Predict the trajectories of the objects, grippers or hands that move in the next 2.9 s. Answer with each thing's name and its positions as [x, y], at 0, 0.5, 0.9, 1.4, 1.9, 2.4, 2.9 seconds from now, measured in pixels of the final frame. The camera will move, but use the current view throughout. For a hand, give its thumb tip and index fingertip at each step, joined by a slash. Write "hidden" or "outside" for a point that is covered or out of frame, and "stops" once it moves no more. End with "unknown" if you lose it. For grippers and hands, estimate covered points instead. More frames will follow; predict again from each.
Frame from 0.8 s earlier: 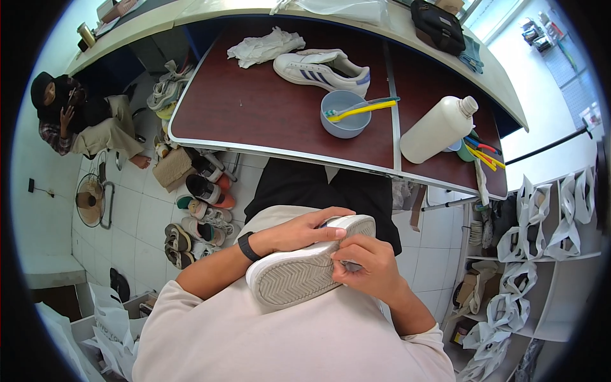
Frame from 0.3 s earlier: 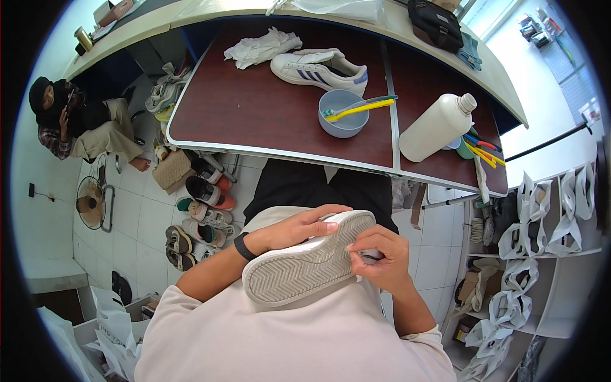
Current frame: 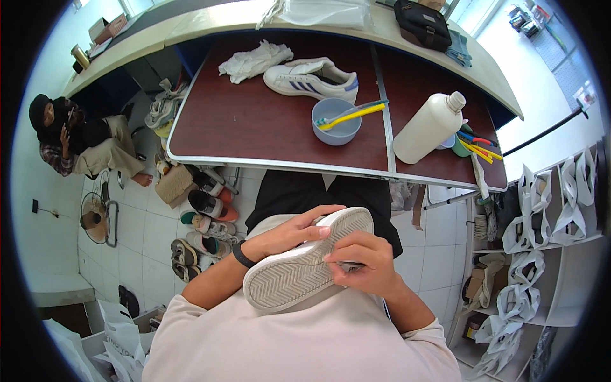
white sneaker with blue stripes: [305, 262] [280, 181] [228, 183] [233, 198] [229, 205] [247, 231] [304, 214]
white cleaning wipe: [349, 267] [357, 224] [280, 146] [290, 135] [291, 119] [297, 118] [293, 134]
thin metal pick: [346, 264] hidden hidden hidden [251, 112] stops
left hand: [331, 230]/[342, 211] [279, 199]/[254, 134] [209, 187]/[214, 153] [214, 200]/[218, 175] [211, 207]/[216, 184] [236, 217]/[247, 183] [324, 224]/[338, 186]
right hand: [337, 259]/[335, 254] [352, 200]/[353, 193] [274, 146]/[269, 132] [282, 119]/[283, 113] [286, 92]/[289, 90] [306, 89]/[310, 86] [306, 119]/[306, 96]

